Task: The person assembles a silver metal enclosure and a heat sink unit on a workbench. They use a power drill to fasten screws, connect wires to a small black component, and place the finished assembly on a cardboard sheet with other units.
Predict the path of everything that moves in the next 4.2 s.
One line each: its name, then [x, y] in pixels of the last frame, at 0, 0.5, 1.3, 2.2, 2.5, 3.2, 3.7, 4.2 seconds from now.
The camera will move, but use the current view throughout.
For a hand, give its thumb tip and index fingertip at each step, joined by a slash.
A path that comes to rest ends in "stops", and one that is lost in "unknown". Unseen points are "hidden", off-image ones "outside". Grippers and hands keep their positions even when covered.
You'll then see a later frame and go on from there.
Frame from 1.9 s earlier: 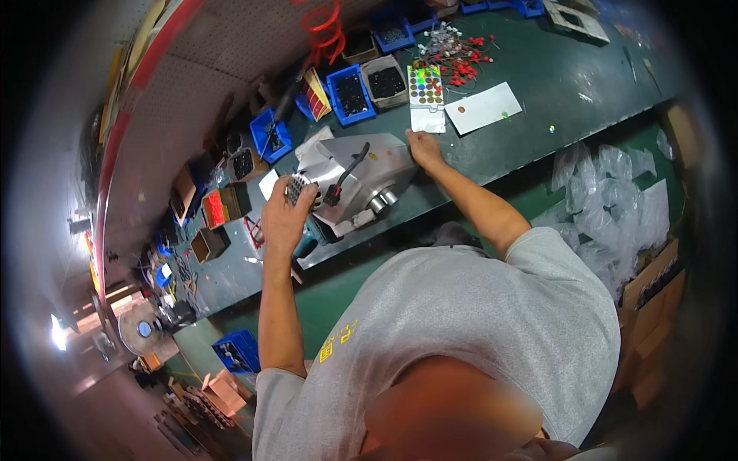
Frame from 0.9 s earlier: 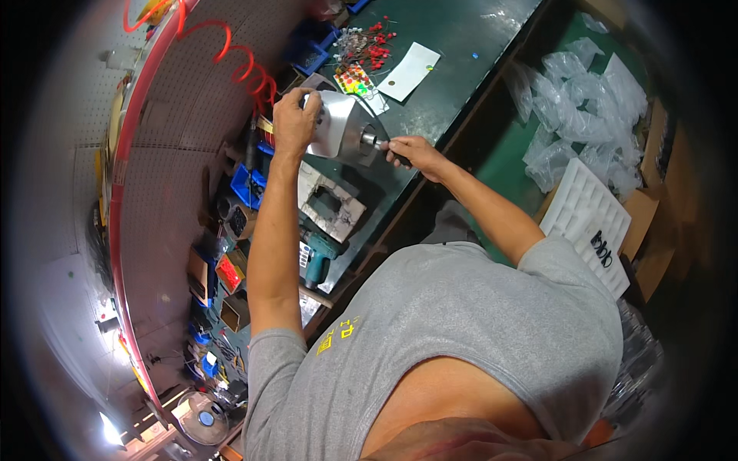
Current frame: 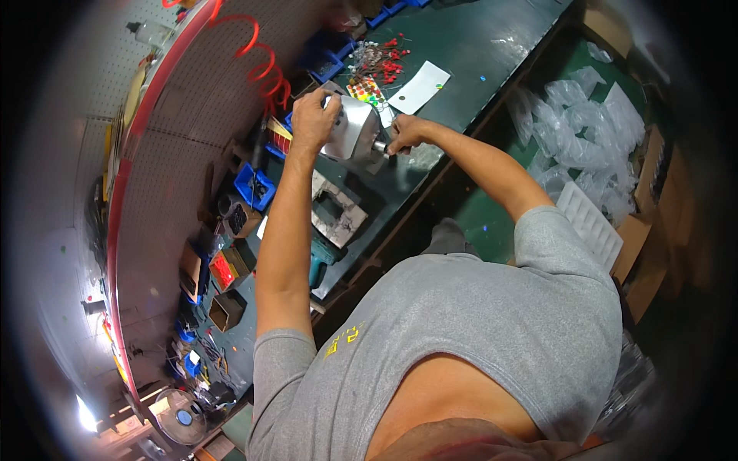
silver metal enclosure with black cable: [352, 129] [362, 124] [356, 182] [316, 352] [303, 383] [329, 452] outside outside
left hand: [338, 97]/[332, 96] [340, 104]/[330, 96] [321, 210]/[301, 218] [327, 416]/[320, 405] [316, 437]/[311, 427] outside outside outside
right hand: [391, 153]/[398, 146] [406, 122]/[403, 123] [355, 138]/[357, 150] [270, 286]/[277, 285] [259, 331]/[263, 329] [284, 431]/[285, 431] outside outside

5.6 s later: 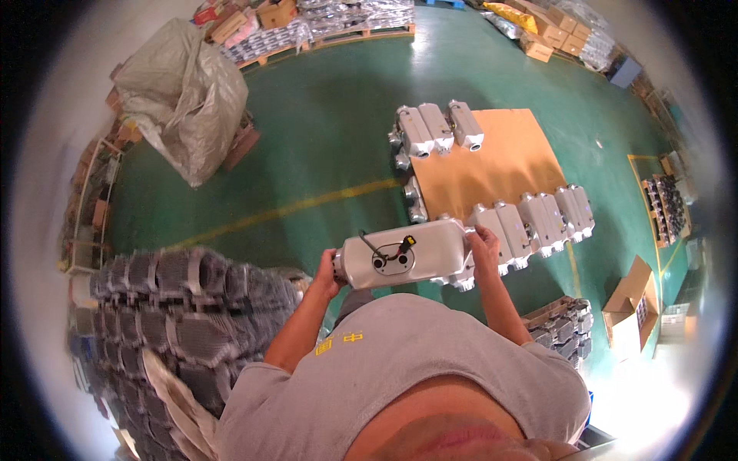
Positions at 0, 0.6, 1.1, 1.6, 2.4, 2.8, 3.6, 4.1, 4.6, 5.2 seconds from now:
silver metal enclosure with black cable: [404, 255] [380, 142] [380, 94] [408, 71] [425, 78] [436, 82] [484, 113] [477, 129] stops
left hand: [333, 249]/[348, 252] [328, 124]/[336, 132] [346, 81]/[352, 90] [392, 58]/[391, 68] [433, 62]/[425, 71] [447, 66]/[441, 74] [478, 96]/[471, 102] [472, 109]/[464, 117] stops
right hand: [469, 233]/[471, 225] [432, 149]/[434, 153] [423, 104]/[421, 109] [432, 89]/[440, 93] [431, 103]/[434, 115] [438, 108]/[439, 116] [502, 136]/[499, 140] [497, 154]/[495, 158] [497, 149]/[493, 154] [491, 142]/[497, 159]

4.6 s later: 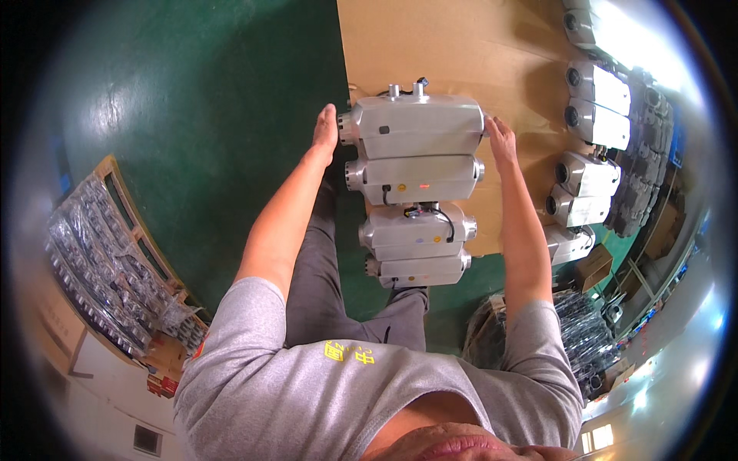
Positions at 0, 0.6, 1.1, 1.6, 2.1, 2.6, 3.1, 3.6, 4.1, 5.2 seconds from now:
silver metal enclosure with black cable: [416, 126] [416, 125] [421, 110] [421, 110] [421, 110] [421, 110] [421, 110] [421, 110] hidden hidden
left hand: [325, 106]/[326, 110] [337, 105]/[347, 113] [315, 167]/[304, 155] [311, 301]/[306, 300] [333, 294]/[333, 291] [388, 282]/[381, 279] [449, 307]/[443, 297] [523, 290]/[518, 283] [616, 269]/[614, 263] [669, 245]/[668, 243]
right hand: [488, 120]/[487, 126] [470, 125]/[494, 119] [472, 245]/[474, 241] [528, 293]/[523, 289] [412, 353]/[411, 351] [394, 364]/[394, 359] [461, 362]/[459, 360] [506, 353]/[504, 351] [534, 342]/[531, 340] [610, 303]/[608, 302]

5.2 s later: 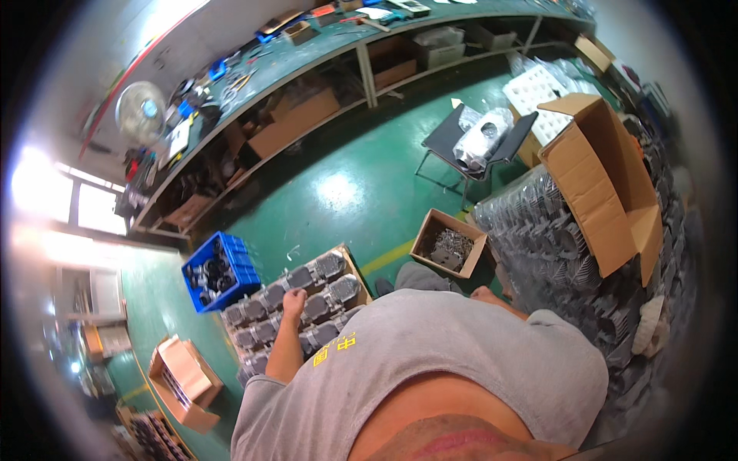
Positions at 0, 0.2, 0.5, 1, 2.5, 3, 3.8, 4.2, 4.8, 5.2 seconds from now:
plain silver metal enclosure: [484, 137] [484, 137] [484, 137] [484, 137] [470, 105] [428, 25] outside outside [487, 18] [507, 27]
clear bubble wrap bag: [482, 141] [482, 141] [482, 141] [482, 141] [466, 115] [434, 51] [441, 31] [436, 43] [403, 78] [437, 71]
left hand: [303, 290]/[306, 293] [295, 244]/[297, 244] [299, 247]/[300, 250] [292, 150]/[294, 154] [377, 60]/[375, 64] [412, 18]/[415, 23] [406, 8]/[420, 15] [400, 16]/[411, 20] [370, 32]/[370, 37] [454, 24]/[450, 26]
right hand: [468, 299]/[470, 300] [448, 268]/[452, 272] [424, 210]/[425, 214] [426, 173]/[429, 175] [456, 117]/[461, 116] [429, 38]/[430, 33] outside outside [511, 11]/[519, 12] [532, 28]/[539, 31]

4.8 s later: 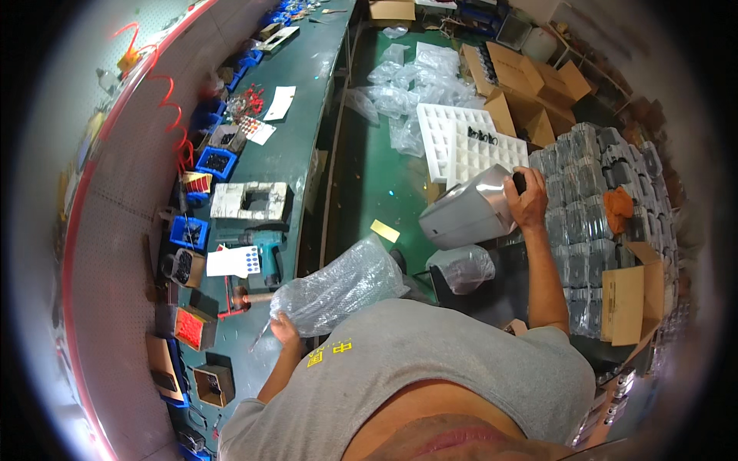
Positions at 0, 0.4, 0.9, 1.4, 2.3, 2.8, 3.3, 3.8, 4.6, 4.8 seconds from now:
plain silver metal enclosure: [470, 210] [479, 179] [453, 152] [351, 183] [243, 195] [243, 198] [244, 198] [244, 198] [238, 196] [237, 194]
clear bubble wrap bag: [340, 288] [350, 221] [321, 45] stops
teal cordless power drill: [268, 252] [268, 252] [268, 252] [268, 252] [268, 252] [268, 252] [268, 252] [262, 252] [237, 170] [242, 161]
left hand: [280, 311]/[284, 313] [344, 186]/[337, 189] [382, 84]/[377, 79] [305, 233]/[311, 232] [281, 236]/[298, 218] [291, 214]/[303, 196] [282, 268]/[262, 268] [273, 263]/[253, 261] [248, 182]/[238, 177] [249, 174]/[242, 168]
right hand: [510, 179]/[518, 170] [512, 157]/[518, 153] [484, 129]/[488, 125] [381, 117]/[381, 122] [196, 166]/[203, 167] [191, 192]/[201, 195] [285, 167]/[284, 169] [293, 189]/[300, 194] [280, 207]/[287, 214] [279, 208]/[290, 215]

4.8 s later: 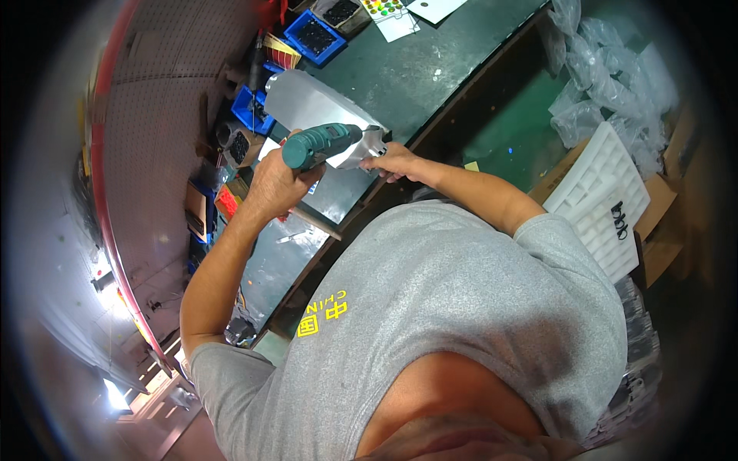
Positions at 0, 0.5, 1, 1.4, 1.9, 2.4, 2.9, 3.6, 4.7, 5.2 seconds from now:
plain silver metal enclosure: [321, 113] [319, 113] [322, 109] [321, 109] [320, 115] [320, 115] [310, 121] [294, 127] [285, 136] [289, 128]
teal cordless power drill: [317, 146] [323, 138] [333, 134] [330, 134] [312, 131] [247, 146] [209, 164] [220, 147] [220, 107] [203, 131]
left hand: [320, 171]/[317, 150] [322, 162]/[319, 140] [321, 156]/[320, 142] [316, 158]/[316, 145] [321, 161]/[318, 140] [275, 163]/[265, 149] [224, 168]/[220, 170] [231, 160]/[226, 153] [221, 136]/[221, 121] [215, 149]/[206, 136]
right hand: [362, 164]/[374, 165] [362, 167]/[373, 165] [361, 166]/[372, 165] [361, 167]/[371, 166] [384, 134]/[383, 114] [397, 103]/[391, 102] [391, 155]/[403, 152] [382, 163]/[396, 157] [377, 164]/[392, 158] [417, 94]/[420, 106]

